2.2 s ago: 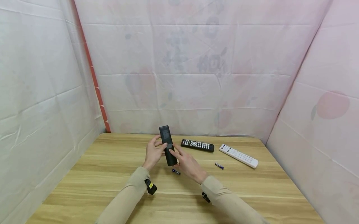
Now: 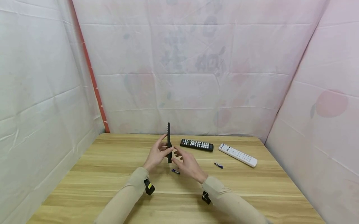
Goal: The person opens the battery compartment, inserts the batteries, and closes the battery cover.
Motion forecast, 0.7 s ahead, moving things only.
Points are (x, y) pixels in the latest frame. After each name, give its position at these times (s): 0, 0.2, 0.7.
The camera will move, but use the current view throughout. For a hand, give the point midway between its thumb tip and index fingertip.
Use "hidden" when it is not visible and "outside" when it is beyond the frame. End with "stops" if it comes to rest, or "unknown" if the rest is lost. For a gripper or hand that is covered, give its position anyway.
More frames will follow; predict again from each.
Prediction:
black remote with small dark buttons: (169, 143) (168, 145) (161, 146)
left hand: (175, 142) (174, 143) (167, 147)
right hand: (177, 154) (181, 155) (188, 155)

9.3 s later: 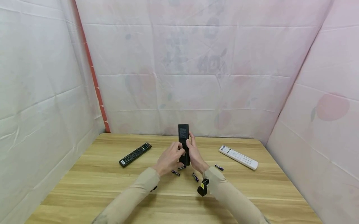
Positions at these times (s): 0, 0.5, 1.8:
black remote with white buttons: (184, 144) (190, 144) (196, 146)
black battery cover: (184, 155) (181, 155) (167, 157)
left hand: (189, 162) (187, 156) (169, 164)
right hand: (194, 136) (201, 136) (208, 137)

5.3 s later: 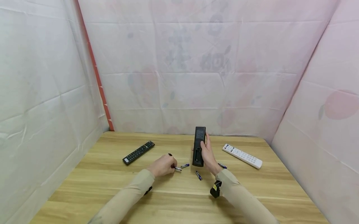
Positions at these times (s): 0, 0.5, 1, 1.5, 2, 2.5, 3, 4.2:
black remote with white buttons: (199, 146) (199, 146) (197, 146) (196, 147) (193, 146) stops
blue and silver battery: (178, 169) (181, 159) (182, 157) (180, 152) (185, 156) (188, 156) stops
left hand: (180, 172) (186, 162) (187, 160) (187, 152) (192, 153) (196, 156) (197, 158) (195, 160)
right hand: (212, 138) (211, 137) (211, 138) (208, 138) (205, 137) (202, 137) (202, 137) (204, 136)

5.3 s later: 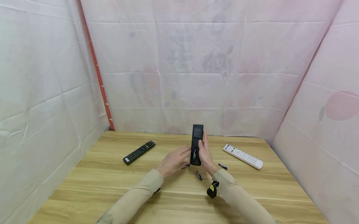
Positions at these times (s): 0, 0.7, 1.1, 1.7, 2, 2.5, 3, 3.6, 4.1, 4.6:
blue and silver battery: (186, 166) (186, 165) (187, 166) (183, 167) (182, 164) (181, 161) (183, 158) (189, 156) (192, 152) (193, 153)
left hand: (195, 159) (190, 170) (191, 172) (190, 172) (189, 167) (189, 164) (193, 161) (197, 158) (199, 163) (198, 164)

